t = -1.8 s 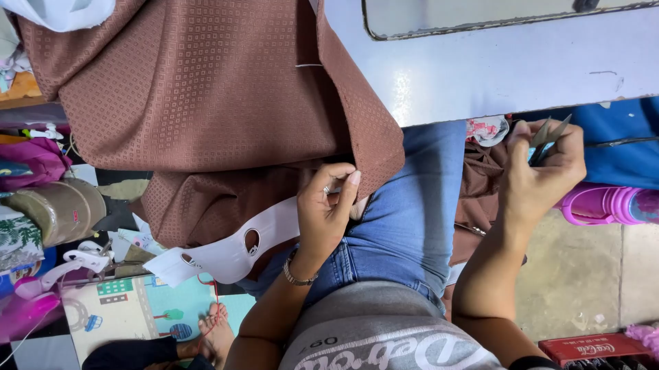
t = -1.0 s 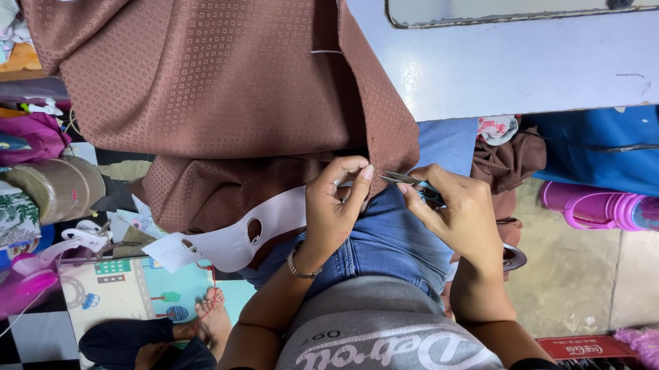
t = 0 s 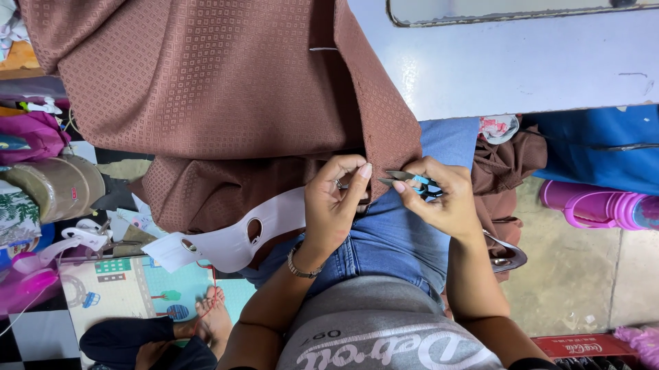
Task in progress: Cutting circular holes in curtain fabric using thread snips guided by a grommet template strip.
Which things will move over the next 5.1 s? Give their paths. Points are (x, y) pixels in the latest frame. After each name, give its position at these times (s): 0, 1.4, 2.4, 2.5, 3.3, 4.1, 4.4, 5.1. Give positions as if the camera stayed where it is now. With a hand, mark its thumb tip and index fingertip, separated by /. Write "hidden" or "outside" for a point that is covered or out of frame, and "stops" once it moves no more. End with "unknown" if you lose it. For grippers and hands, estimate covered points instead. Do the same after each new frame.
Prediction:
thread snips with blue handle: (414, 184) (409, 182) (418, 178) (418, 178) (420, 181) (420, 182) (420, 182) (428, 181)

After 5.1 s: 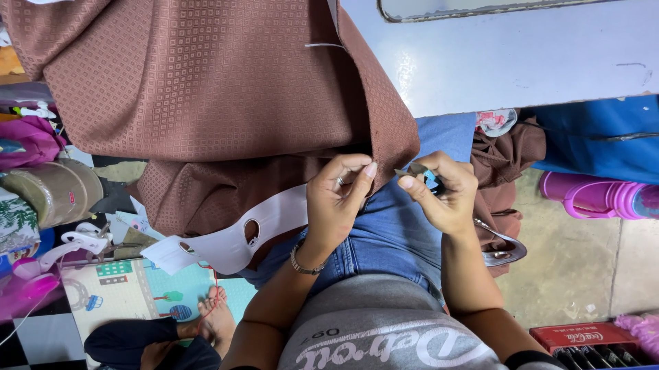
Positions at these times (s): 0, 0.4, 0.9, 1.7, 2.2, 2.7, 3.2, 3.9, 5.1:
thread snips with blue handle: (425, 178) (416, 172) (420, 173) (413, 175) (412, 177) (411, 177) (412, 177) (417, 179) (418, 174)

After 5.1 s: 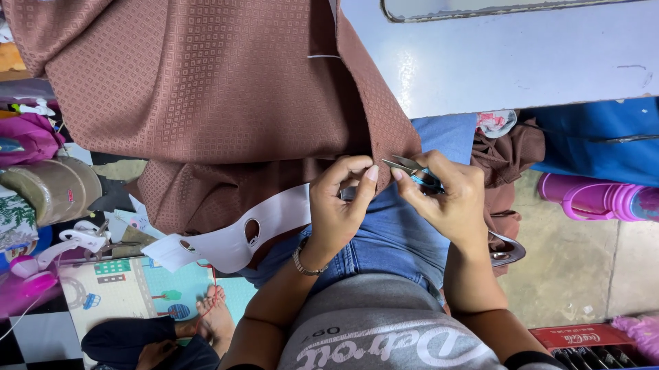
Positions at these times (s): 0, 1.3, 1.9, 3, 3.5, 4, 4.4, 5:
thread snips with blue handle: (418, 174) (417, 172) (420, 173) (421, 175) (416, 175) (407, 174) (428, 166) (412, 162)
right hand: (397, 171)/(410, 171) (395, 172)/(406, 171) (396, 171)/(407, 170) (398, 174)/(411, 169) (396, 171)/(413, 168) (393, 174)/(407, 173) (394, 159)/(417, 150) (386, 157)/(398, 156)

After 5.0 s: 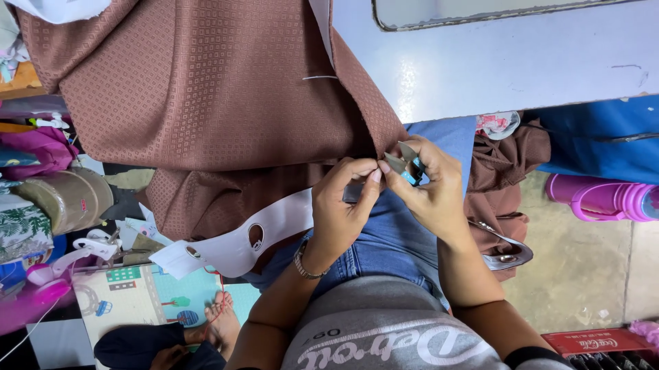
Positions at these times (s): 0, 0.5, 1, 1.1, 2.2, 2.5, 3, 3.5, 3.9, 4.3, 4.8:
brown patterned curtain with grommet tape: (232, 107) (231, 108) (230, 108) (231, 108) (229, 109) (230, 110) (229, 112) (233, 120) (237, 126) (216, 123) (292, 48)
thread snips with blue handle: (408, 165) (415, 171) (418, 167) (418, 166) (421, 172) (423, 172) (419, 175) (431, 174) (415, 191) (449, 218) (590, 111)
left hand: (378, 169)/(380, 168) (378, 171)/(379, 168) (374, 167)/(375, 170) (374, 167)/(375, 169) (376, 167)/(375, 170) (377, 168)/(377, 172) (377, 170)/(377, 171) (383, 172)/(384, 173) (383, 180)/(385, 182) (397, 183)/(399, 186) (570, 109)/(556, 119)
right hand: (382, 161)/(394, 160) (382, 165)/(396, 165) (392, 166)/(401, 161) (396, 162)/(402, 160) (396, 166)/(406, 164) (398, 167)/(415, 169) (392, 170)/(413, 171) (387, 179)/(413, 157) (387, 170)/(393, 170) (417, 198)/(417, 202) (564, 148)/(580, 23)

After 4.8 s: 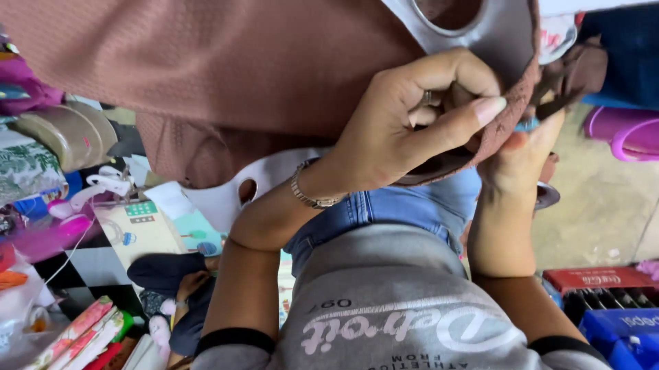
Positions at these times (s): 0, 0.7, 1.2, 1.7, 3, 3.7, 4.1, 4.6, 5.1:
brown patterned curtain with grommet tape: (268, 72) (249, 100) (247, 95) (241, 75) (243, 70) (243, 72) (242, 71) (243, 64) (244, 64)
thread snips with blue handle: (537, 108) (499, 146) (514, 154) (464, 121) (441, 106) (440, 110) stops
left hand: (497, 107)/(490, 116) (426, 150)/(432, 138) (413, 145)/(421, 137) (405, 95)/(415, 88) (399, 92)/(412, 82) (397, 96)/(411, 86) (402, 95)/(415, 88) (408, 83)/(417, 85) (405, 85)/(412, 91)
right hand: (515, 142)/(523, 32) (461, 135)/(472, 142) (483, 140)/(488, 132) (438, 107)/(452, 101) (423, 98)/(443, 87) (421, 102)/(442, 93) stops

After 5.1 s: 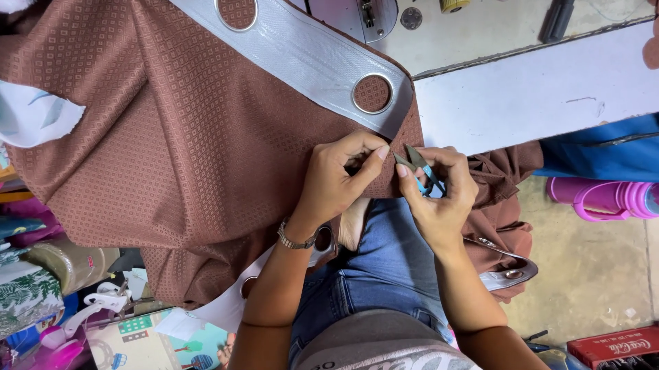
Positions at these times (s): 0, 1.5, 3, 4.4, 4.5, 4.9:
thread snips with blue handle: (420, 172) (420, 172) (555, 70) (556, 14) (555, 14) (534, 49)
right hand: (398, 163)/(421, 154) (398, 163)/(420, 150) (571, 44)/(546, 51) (553, 34)/outside (554, 34)/outside (507, 36)/(548, 38)

